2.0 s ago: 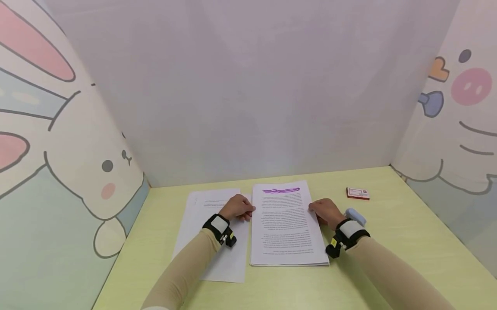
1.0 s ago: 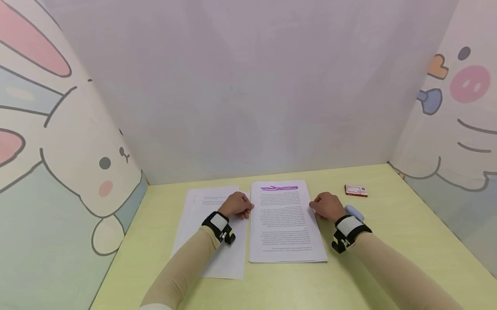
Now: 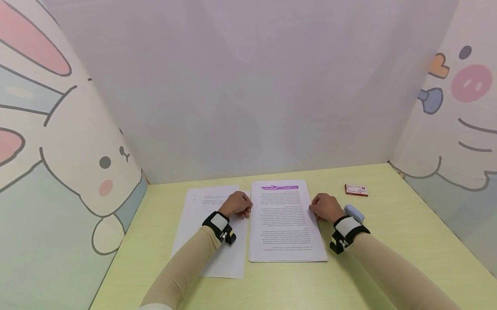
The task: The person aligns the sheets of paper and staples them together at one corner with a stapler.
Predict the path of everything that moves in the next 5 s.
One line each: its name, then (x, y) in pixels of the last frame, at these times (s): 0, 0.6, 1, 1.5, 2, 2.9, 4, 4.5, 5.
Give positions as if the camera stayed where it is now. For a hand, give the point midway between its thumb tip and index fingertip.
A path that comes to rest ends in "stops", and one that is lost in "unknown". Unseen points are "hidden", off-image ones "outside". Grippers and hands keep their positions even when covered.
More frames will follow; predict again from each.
left hand: (254, 205) (254, 205) (254, 205) (249, 201) (220, 196) (189, 210) (196, 208) (200, 205) (199, 205)
right hand: (315, 208) (315, 207) (314, 207) (314, 205) (288, 196) (255, 202) (247, 205) (244, 208) (242, 205)

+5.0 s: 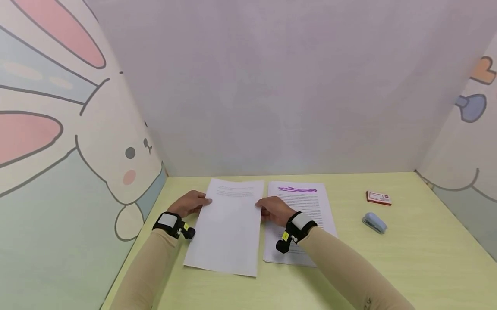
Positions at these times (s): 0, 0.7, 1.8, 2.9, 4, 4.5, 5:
mostly blank sheet with a few text lines: (229, 225) (240, 214) (273, 207) (297, 217) (301, 221) stops
left hand: (216, 201) (219, 197) (247, 192) (269, 201) (272, 209) stops
right hand: (258, 204) (269, 195) (304, 188) (325, 198) (328, 201) stops

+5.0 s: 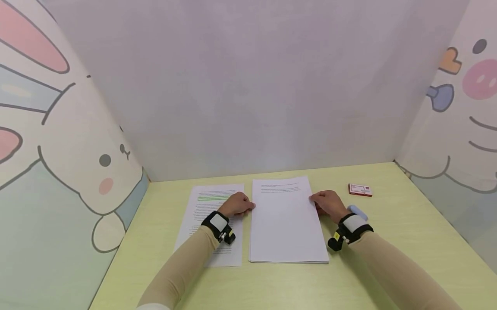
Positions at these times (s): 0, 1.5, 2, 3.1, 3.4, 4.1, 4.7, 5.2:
left hand: (255, 208) (255, 209) (255, 209) (198, 195) (188, 199) (182, 207) (187, 207) (188, 207)
right hand: (312, 198) (316, 203) (315, 203) (293, 191) (274, 188) (254, 191) (250, 196) (250, 195)

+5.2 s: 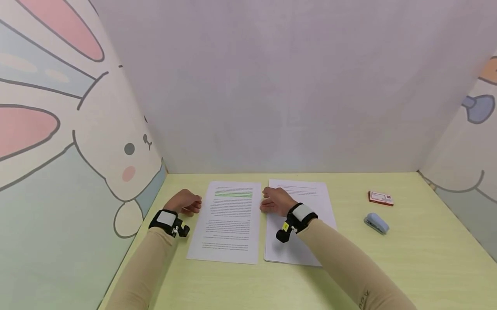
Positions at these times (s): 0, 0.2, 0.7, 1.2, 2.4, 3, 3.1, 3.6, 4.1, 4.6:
printed sheet with green highlight: (230, 220) (230, 220) (229, 220) (228, 220) (231, 214) (236, 203) (237, 202) (250, 198) (260, 196) (270, 196)
left hand: (204, 201) (203, 199) (206, 200) (206, 202) (214, 195) (218, 186) (219, 185) (228, 181) (236, 178) (246, 178)
right hand: (267, 194) (269, 192) (267, 193) (254, 201) (256, 199) (261, 187) (263, 185) (275, 180) (285, 180) (296, 181)

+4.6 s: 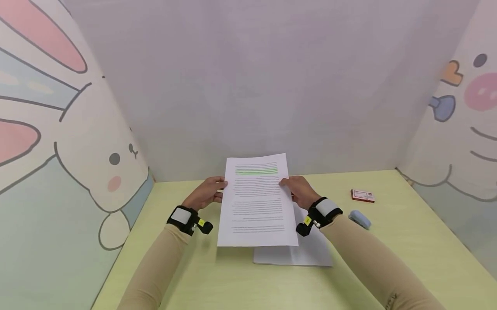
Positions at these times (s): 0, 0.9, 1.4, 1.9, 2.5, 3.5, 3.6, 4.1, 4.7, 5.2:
printed sheet with green highlight: (257, 199) (277, 204) (282, 208) (286, 214) (288, 220) stops
left hand: (233, 182) (250, 190) (254, 194) (257, 200) (259, 207) (260, 208) (260, 208) (260, 207) (259, 207) (257, 204)
right hand: (281, 182) (300, 188) (305, 191) (307, 196) (309, 201) (311, 203) (311, 203) (317, 203) (320, 205) (321, 205)

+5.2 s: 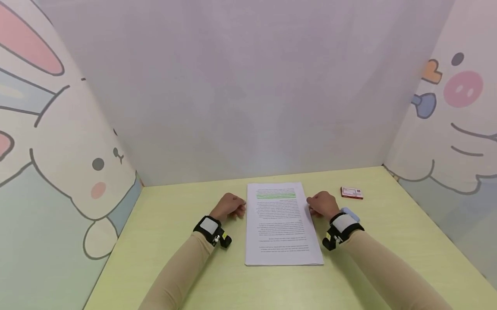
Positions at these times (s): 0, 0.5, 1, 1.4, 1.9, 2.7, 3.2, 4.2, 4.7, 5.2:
stack of printed sheets: (280, 224) (280, 224) (279, 223) (279, 221) (277, 223) (279, 216) (276, 220) (271, 218) (271, 217) (272, 221)
right hand: (311, 204) (309, 203) (308, 202) (305, 199) (300, 200) (303, 193) (299, 194) (288, 197) (288, 199) (299, 198)

